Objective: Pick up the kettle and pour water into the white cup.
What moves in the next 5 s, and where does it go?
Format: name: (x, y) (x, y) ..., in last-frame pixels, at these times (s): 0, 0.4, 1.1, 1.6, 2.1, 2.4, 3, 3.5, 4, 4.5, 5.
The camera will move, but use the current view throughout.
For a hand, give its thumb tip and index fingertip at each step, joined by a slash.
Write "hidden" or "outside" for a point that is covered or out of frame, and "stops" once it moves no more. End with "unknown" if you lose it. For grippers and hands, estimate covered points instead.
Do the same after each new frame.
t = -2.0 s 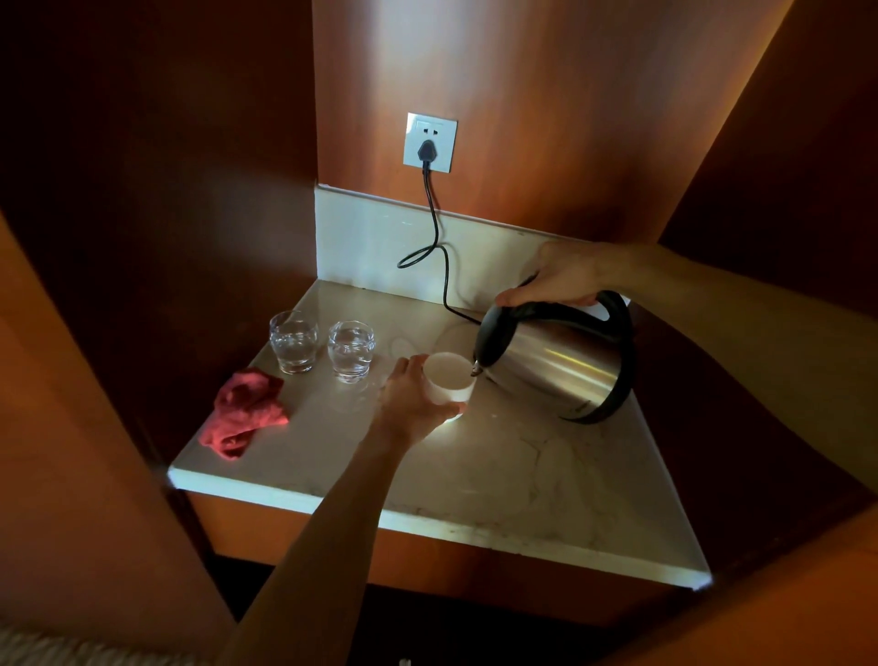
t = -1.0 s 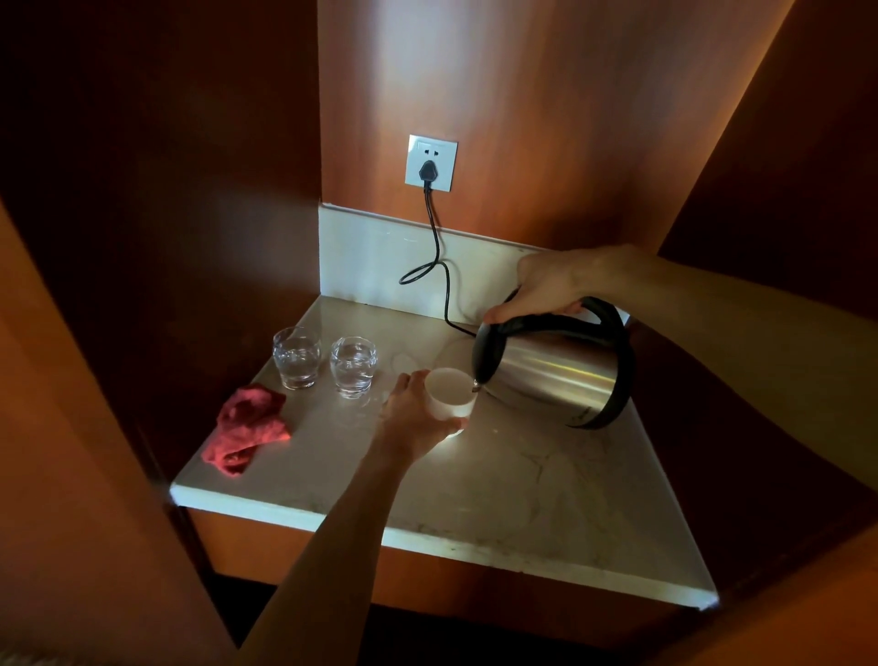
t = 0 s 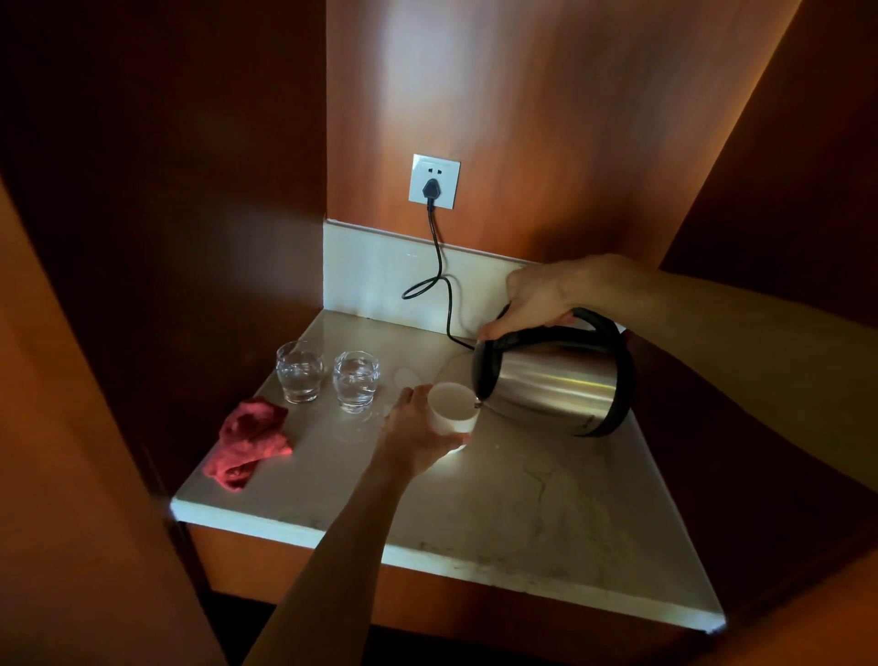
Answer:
stainless steel electric kettle: (556, 376) (554, 374) (549, 367) (544, 366) (541, 364) (540, 365) (543, 366) (535, 364) (529, 361) (536, 366) (548, 374)
right hand: (479, 335)/(541, 323) (472, 337)/(533, 322) (463, 340)/(517, 319) (459, 339)/(514, 316) (455, 340)/(507, 317) (457, 338)/(514, 318) (445, 342)/(493, 317) (454, 342)/(514, 319) (454, 343)/(516, 319) (465, 339)/(523, 326) (475, 328)/(538, 324)

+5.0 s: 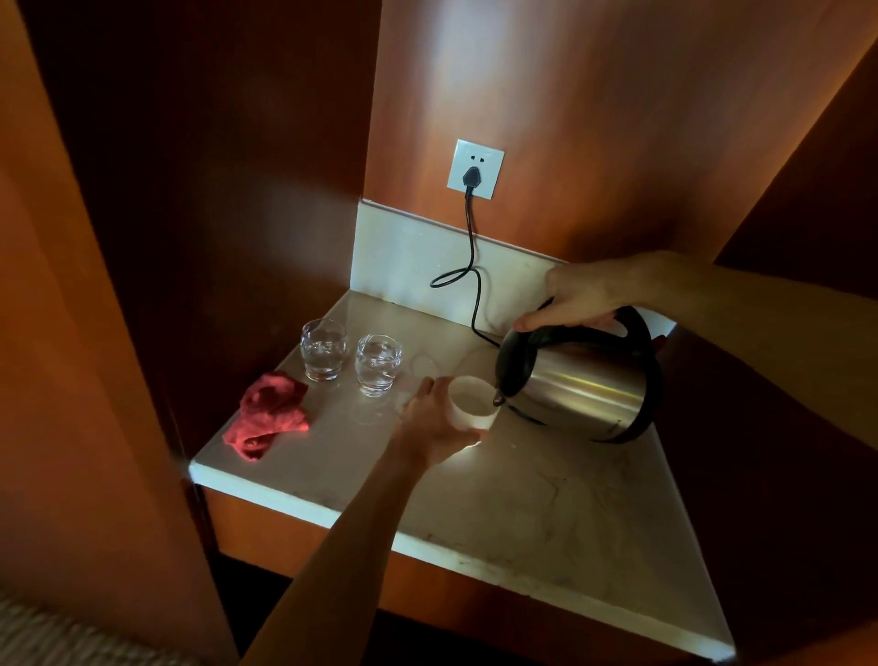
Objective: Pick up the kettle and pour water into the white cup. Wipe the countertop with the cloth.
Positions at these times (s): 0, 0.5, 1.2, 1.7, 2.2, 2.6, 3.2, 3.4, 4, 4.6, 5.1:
stainless steel electric kettle: (580, 380) (586, 396) (581, 399) (582, 397) (571, 361) (554, 354) (558, 356) (550, 357) (566, 360) stops
white ceramic cup: (472, 405) (473, 406) (475, 405) (475, 405) (475, 407) (477, 405) (480, 406) (479, 406) (478, 405) (458, 330) (431, 319)
left hand: (486, 435)/(454, 379) (490, 437)/(457, 383) (496, 440)/(462, 383) (495, 439)/(462, 383) (496, 443)/(466, 383) (496, 441)/(471, 383) (497, 443)/(474, 386) (495, 442)/(471, 384) (496, 438)/(466, 385) (482, 340)/(440, 314) (453, 328)/(409, 307)
right hand: (509, 325)/(574, 328) (540, 322)/(590, 341) (558, 320)/(575, 343) (555, 317)/(586, 341) (624, 315)/(618, 343) (611, 314)/(607, 349) (613, 319)/(615, 363) (601, 316)/(599, 357) (622, 323)/(617, 366) (619, 324)/(606, 362) (618, 323)/(615, 367)

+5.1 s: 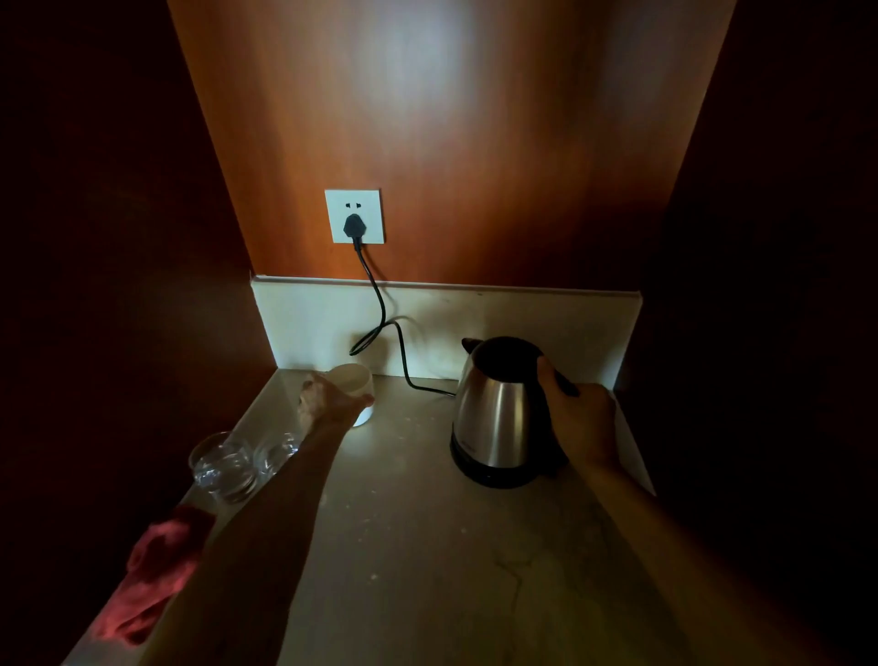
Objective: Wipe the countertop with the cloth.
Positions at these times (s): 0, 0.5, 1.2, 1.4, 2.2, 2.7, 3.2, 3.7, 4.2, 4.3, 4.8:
red cloth: (154, 573) (154, 573) (154, 573) (154, 573) (334, 577) (357, 601) (373, 537) (364, 485) (359, 479) (355, 486) (316, 524)
left hand: (375, 397)/(324, 384) (369, 398)/(310, 383) (355, 429)/(342, 428) (240, 514)/(229, 499) (334, 591)/(337, 570) (339, 616)/(348, 598) (370, 593)/(372, 554) (356, 530)/(356, 490) (351, 522)/(356, 490) (347, 536)/(350, 501) (305, 582)/(305, 543)
right hand: (540, 362)/(550, 415) (539, 362)/(552, 413) (544, 365)/(562, 381) (453, 413)/(458, 406) (371, 510)/(374, 510) (336, 577)/(355, 550) (383, 621)/(387, 562) (362, 532)/(372, 510) (360, 520)/(369, 504) (356, 534)/(367, 515) (332, 613)/(320, 551)

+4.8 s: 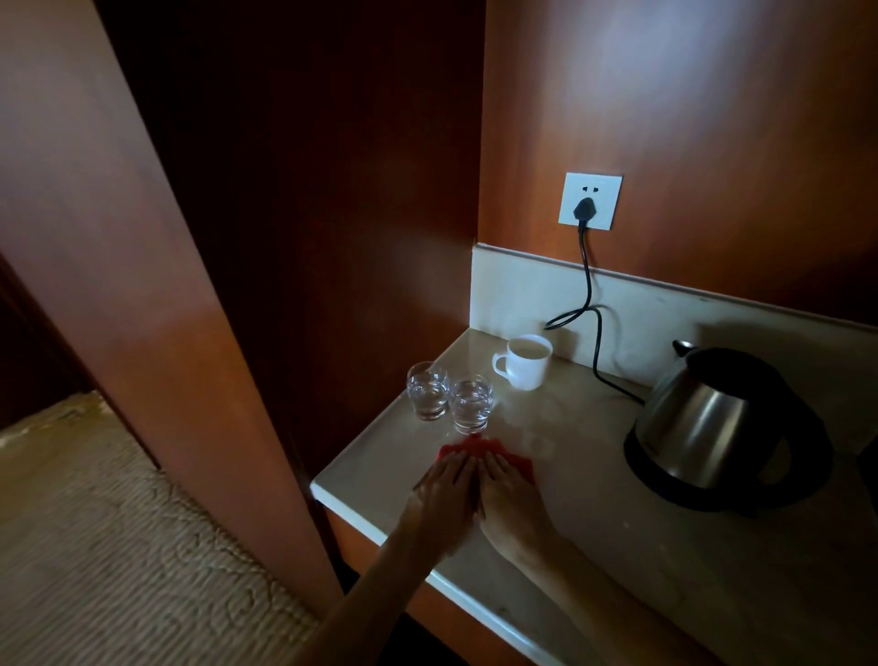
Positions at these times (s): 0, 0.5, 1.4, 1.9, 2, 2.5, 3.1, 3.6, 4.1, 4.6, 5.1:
red cloth: (483, 464) (474, 457) (475, 435) (476, 426) (476, 424) (497, 452) (641, 543) (627, 541) (561, 445) (557, 406) (589, 407)
clear drinking glass: (471, 404) (471, 404) (477, 386) (478, 378) stops
left hand: (470, 504)/(472, 475) (462, 485)/(468, 457) (471, 466)/(472, 442) (478, 452)/(475, 436) (480, 448)/(471, 432) (490, 488)/(493, 470) (631, 597)/(628, 558) (612, 597)/(612, 550) (546, 483)/(544, 457) (541, 439)/(543, 418) (579, 434)/(588, 408)
right hand: (483, 540)/(484, 487) (469, 531)/(472, 478) (475, 467)/(477, 449) (481, 445)/(473, 430) (482, 444)/(473, 423) (498, 502)/(498, 472) (643, 585)/(645, 562) (624, 578)/(623, 549) (559, 481)/(560, 464) (551, 426)/(553, 417) (575, 453)/(586, 432)

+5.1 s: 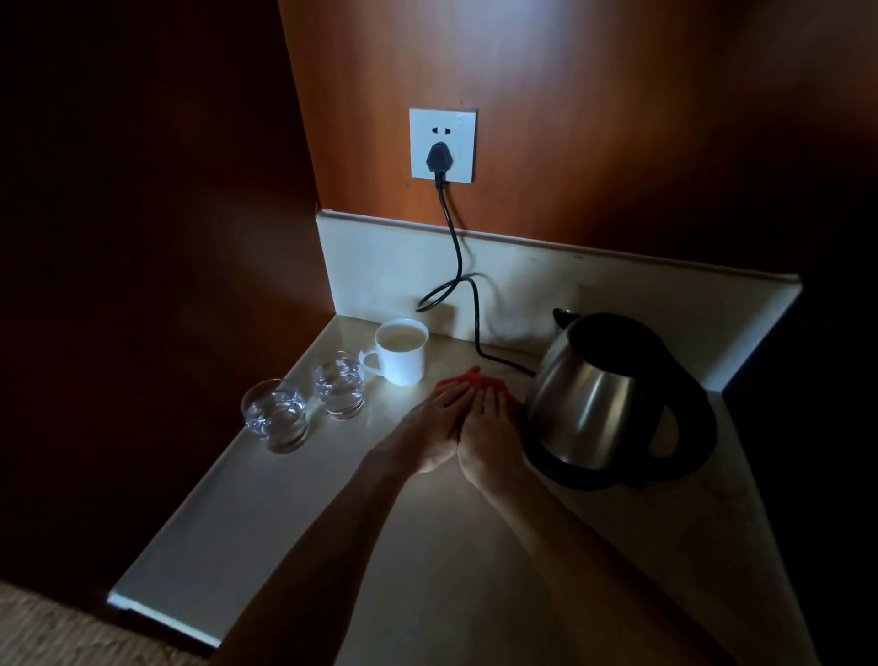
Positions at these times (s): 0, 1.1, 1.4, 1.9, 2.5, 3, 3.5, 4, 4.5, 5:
red cloth: (477, 393) (467, 398) (447, 426) (429, 500) (437, 439) (477, 454) (517, 549) (481, 546) (414, 568) (268, 506)
left hand: (469, 428)/(475, 396) (450, 435)/(455, 402) (437, 472)/(436, 442) (407, 559)/(412, 531) (407, 483)/(403, 467) (464, 509)/(450, 467) (474, 590)/(490, 527) (458, 595)/(454, 544) (387, 630)/(381, 561) (212, 542)/(232, 514)
right hand: (470, 444)/(479, 415) (460, 444)/(471, 431) (449, 465)/(454, 443) (431, 535)/(435, 506) (433, 471)/(439, 456) (485, 492)/(488, 468) (502, 584)/(512, 542) (476, 595)/(479, 546) (404, 618)/(410, 566) (252, 560)/(278, 524)

